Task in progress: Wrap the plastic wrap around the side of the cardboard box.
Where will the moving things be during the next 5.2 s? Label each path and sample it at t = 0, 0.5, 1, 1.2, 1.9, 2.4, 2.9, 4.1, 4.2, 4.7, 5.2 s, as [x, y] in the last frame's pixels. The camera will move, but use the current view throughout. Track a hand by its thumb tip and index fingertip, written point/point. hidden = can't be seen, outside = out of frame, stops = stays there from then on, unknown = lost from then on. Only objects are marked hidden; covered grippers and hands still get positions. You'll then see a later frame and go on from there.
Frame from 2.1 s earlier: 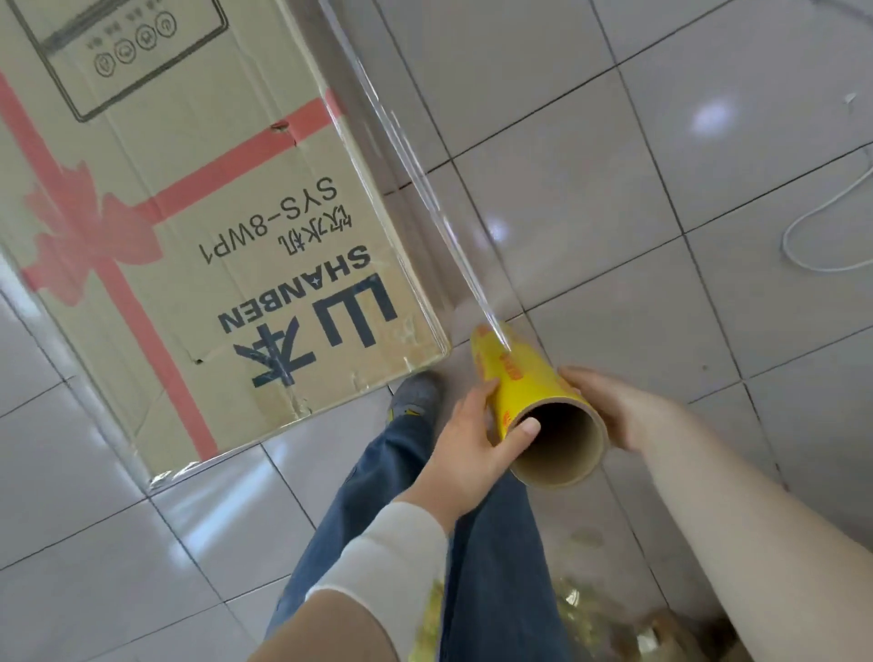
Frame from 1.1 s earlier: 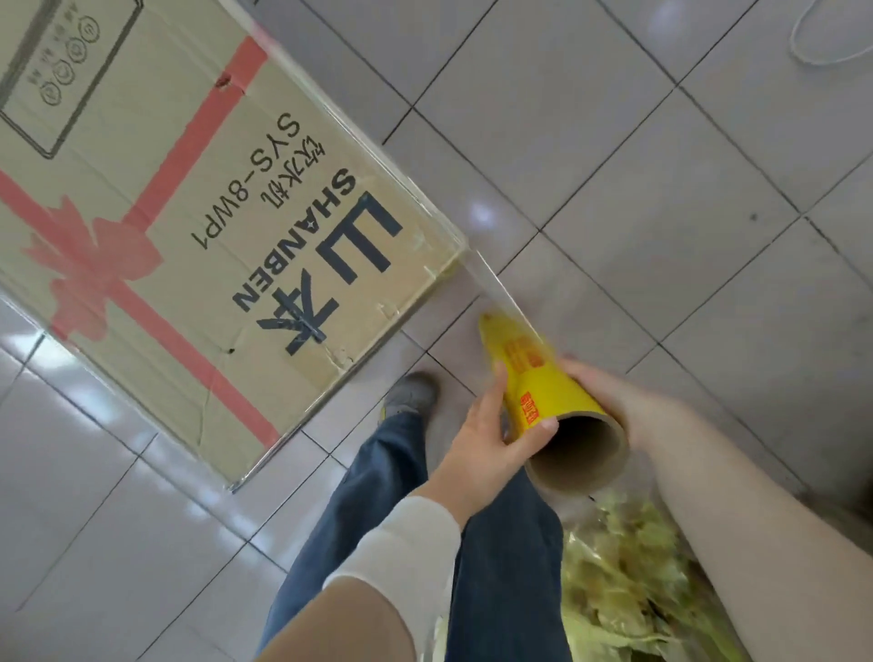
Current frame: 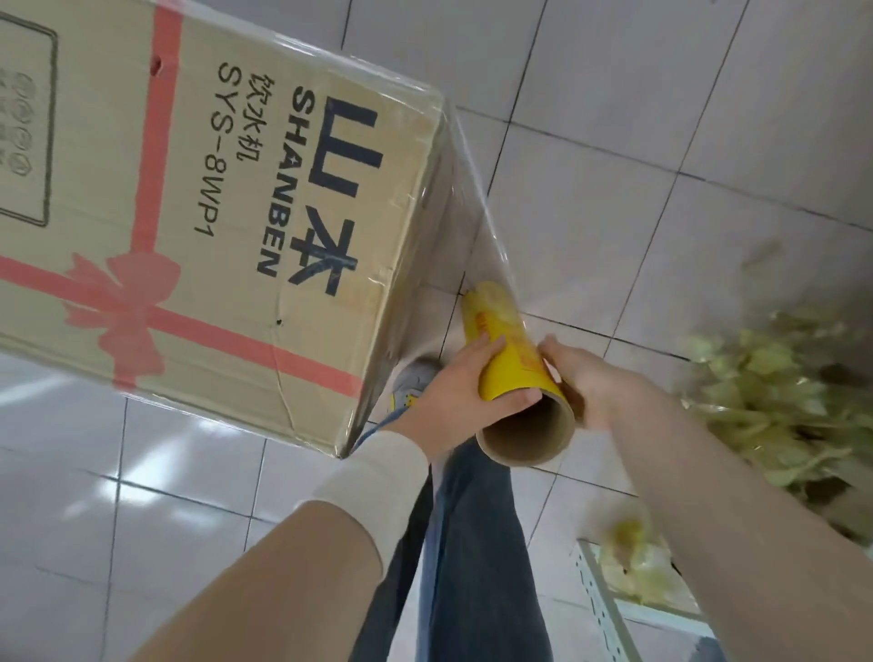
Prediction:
yellow plastic wrap roll: [514, 378] [483, 446] [459, 475] [439, 498] [387, 514] [321, 530] [255, 533] [111, 490] [89, 496] [70, 486] [4, 482]
left hand: [536, 388]/[508, 327] [478, 460]/[453, 420] [454, 500]/[440, 449] [428, 523]/[414, 490] [370, 557]/[381, 497] [291, 566]/[315, 505] [242, 600]/[293, 512] [56, 516]/[94, 478] [38, 512]/[67, 482] [27, 507]/[88, 464] outside/[54, 481]
right hand: [538, 335]/[521, 367] [479, 391]/[472, 418] [482, 446]/[461, 460] [452, 459]/[452, 467] [412, 494]/[395, 498] [354, 525]/[341, 525] [294, 531]/[262, 524] [165, 479]/[156, 466] [150, 473]/[117, 476] [130, 493]/[119, 478] [85, 461]/[59, 451]

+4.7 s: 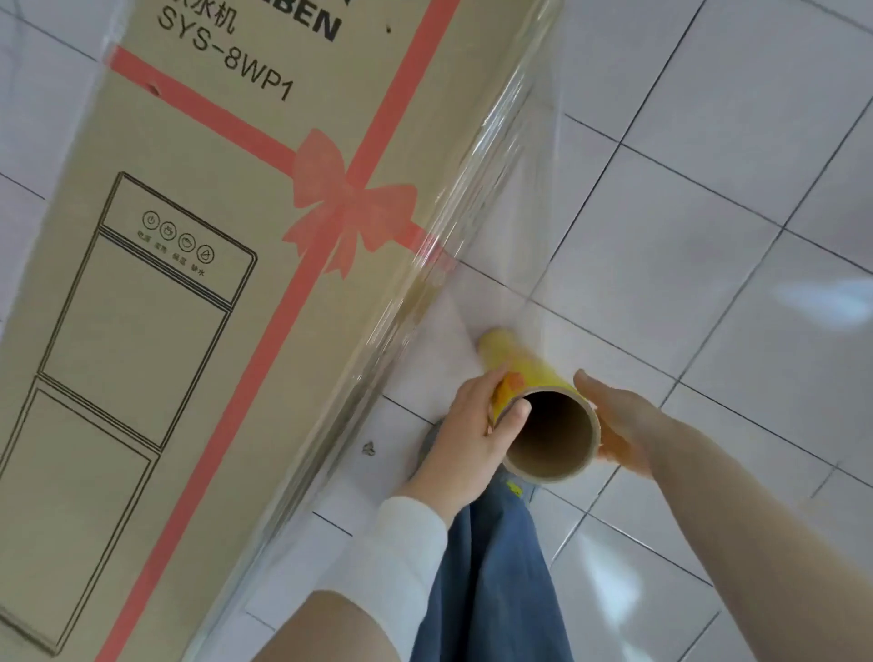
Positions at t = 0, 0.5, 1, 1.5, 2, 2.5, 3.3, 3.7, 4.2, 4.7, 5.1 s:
yellow plastic wrap roll: [536, 407] [511, 474] [486, 527] [454, 562] [424, 595] [385, 622] [346, 659] outside outside outside outside
left hand: [532, 396]/[510, 358] [542, 473]/[524, 416] [470, 558]/[453, 518] [435, 600]/[433, 552] [434, 608]/[442, 541] outside/[351, 654] outside/[318, 654] outside outside outside outside
right hand: [571, 371]/[554, 400] [519, 412]/[503, 444] [504, 476]/[503, 481] [480, 514]/[472, 516] [450, 546]/[427, 569] [401, 570]/[421, 554] [369, 619]/[391, 599] [376, 654]/[379, 641] outside/[330, 655] outside outside

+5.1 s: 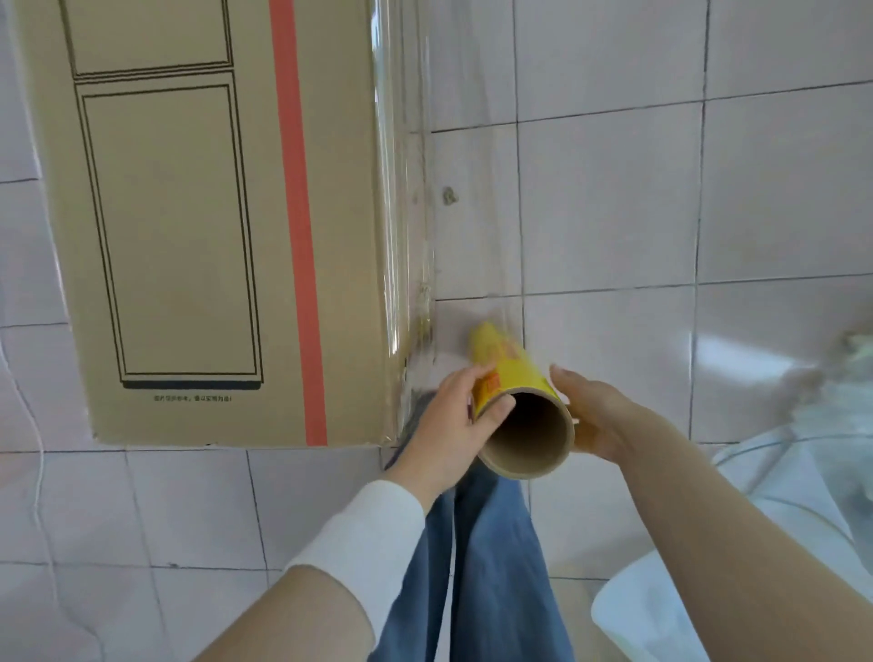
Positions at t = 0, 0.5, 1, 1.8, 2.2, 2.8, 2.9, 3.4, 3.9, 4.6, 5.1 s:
yellow plastic wrap roll: [516, 401] [507, 456] [492, 515] [432, 563] [409, 548] [370, 563] [360, 562] [288, 573] [259, 574] [206, 545] [151, 530]
left hand: [512, 395]/[497, 360] [523, 486]/[499, 409] [495, 581]/[466, 517] [422, 598]/[412, 537] [384, 581]/[386, 539] [359, 628]/[374, 544] [342, 614]/[358, 530] [260, 642]/[286, 528] [222, 625]/[266, 548] [155, 579]/[196, 529] [116, 567]/[176, 513]
right hand: [545, 363]/[531, 383] [503, 398]/[512, 408] [499, 468]/[499, 476] [437, 515]/[439, 516] [436, 524]/[435, 528] [396, 539]/[382, 538] [388, 543]/[369, 542] [315, 532]/[327, 524] [293, 549]/[278, 541] [230, 540]/[209, 523] [194, 526]/[183, 509]

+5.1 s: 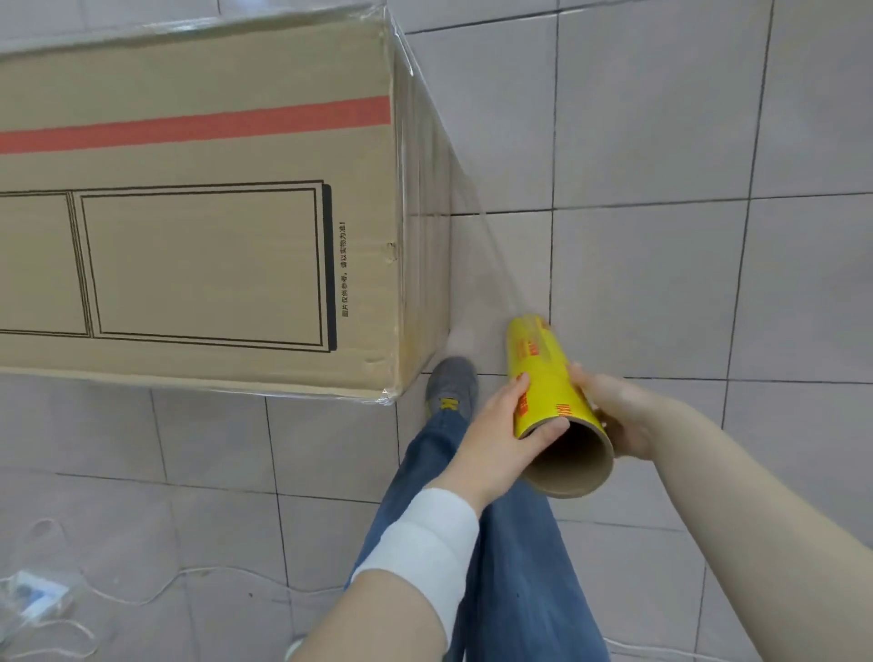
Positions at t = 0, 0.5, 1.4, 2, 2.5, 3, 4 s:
yellow plastic wrap roll: [552, 403] [528, 460] [460, 495] [426, 524] [396, 537] [349, 553] [224, 537]
left hand: [565, 416]/[528, 364] [533, 480]/[498, 425] [444, 514]/[439, 469] [421, 562]/[418, 483] [371, 572]/[377, 503] [304, 596]/[331, 532] [185, 565]/[206, 509]
right hand: [563, 362]/[555, 390] [537, 420]/[532, 427] [477, 461]/[456, 489] [450, 489]/[435, 510] [413, 499]/[404, 516] [378, 519]/[364, 529] [260, 497]/[250, 509]

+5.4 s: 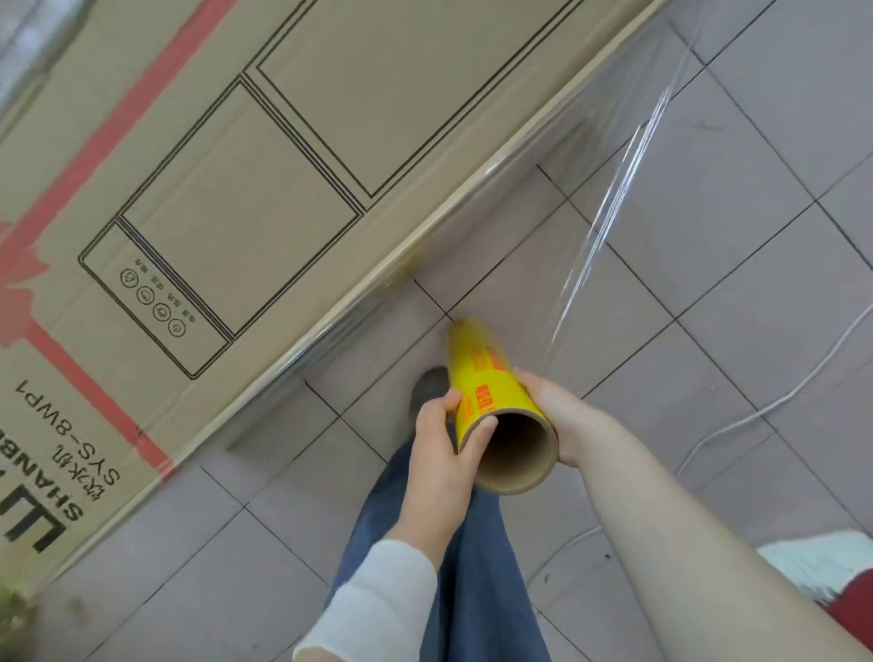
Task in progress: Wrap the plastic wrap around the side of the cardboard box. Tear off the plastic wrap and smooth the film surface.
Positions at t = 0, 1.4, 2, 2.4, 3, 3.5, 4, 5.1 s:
yellow plastic wrap roll: [495, 405] [390, 444] [366, 469] [329, 503] [304, 505] [266, 473] [249, 444] [275, 454]
left hand: [490, 415]/[464, 387] [336, 466]/[340, 439] [331, 488]/[349, 452] [264, 537]/[259, 511] [199, 534]/[220, 519] [170, 516]/[186, 494] [170, 506]/[190, 494] [239, 468]/[221, 466]
right hand: [498, 366]/[483, 395] [408, 437]/[372, 455] [393, 467]/[374, 471] [324, 483]/[303, 508] [292, 484]/[280, 503] [237, 465]/[231, 480] [244, 461]/[263, 463] [263, 472]/[279, 458]

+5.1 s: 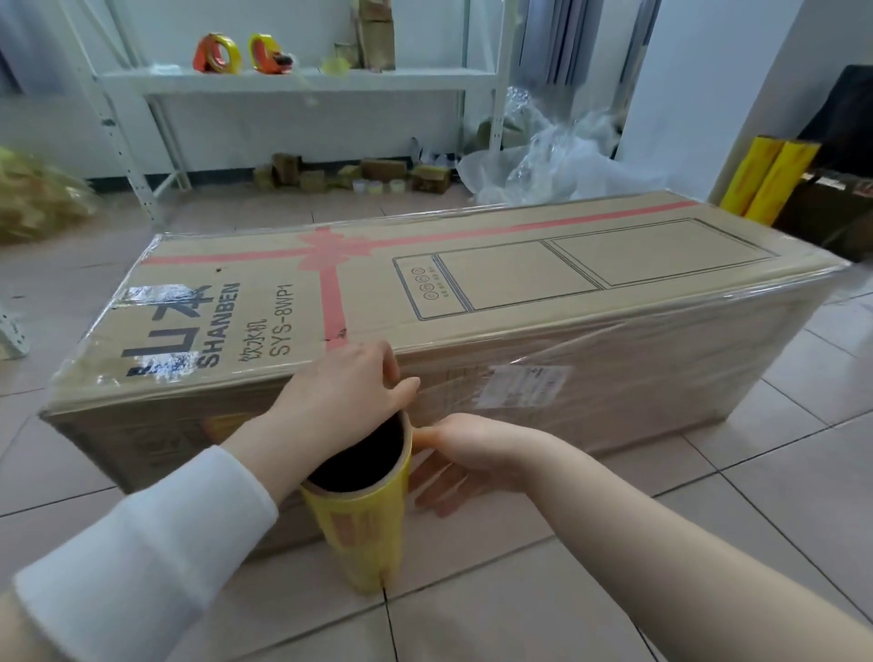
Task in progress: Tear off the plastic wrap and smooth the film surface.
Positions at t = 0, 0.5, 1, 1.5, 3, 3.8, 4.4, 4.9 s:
yellow plastic wrap roll: [362, 498] [355, 518] [343, 523] [386, 442] stops
left hand: [423, 375]/[396, 377] [407, 403]/[399, 417] [423, 421]/[403, 406] [419, 403]/[410, 408] [425, 422]/[425, 401] [417, 510]/[397, 532] [415, 534]/[407, 532] [444, 559]/[435, 543]
right hand: [400, 437]/[397, 466] [359, 547]/[386, 468] [334, 531]/[378, 460] [422, 414]/[428, 402] [441, 446]/[425, 441] [474, 511]/[465, 515] [485, 521]/[488, 535] [490, 523]/[491, 536]

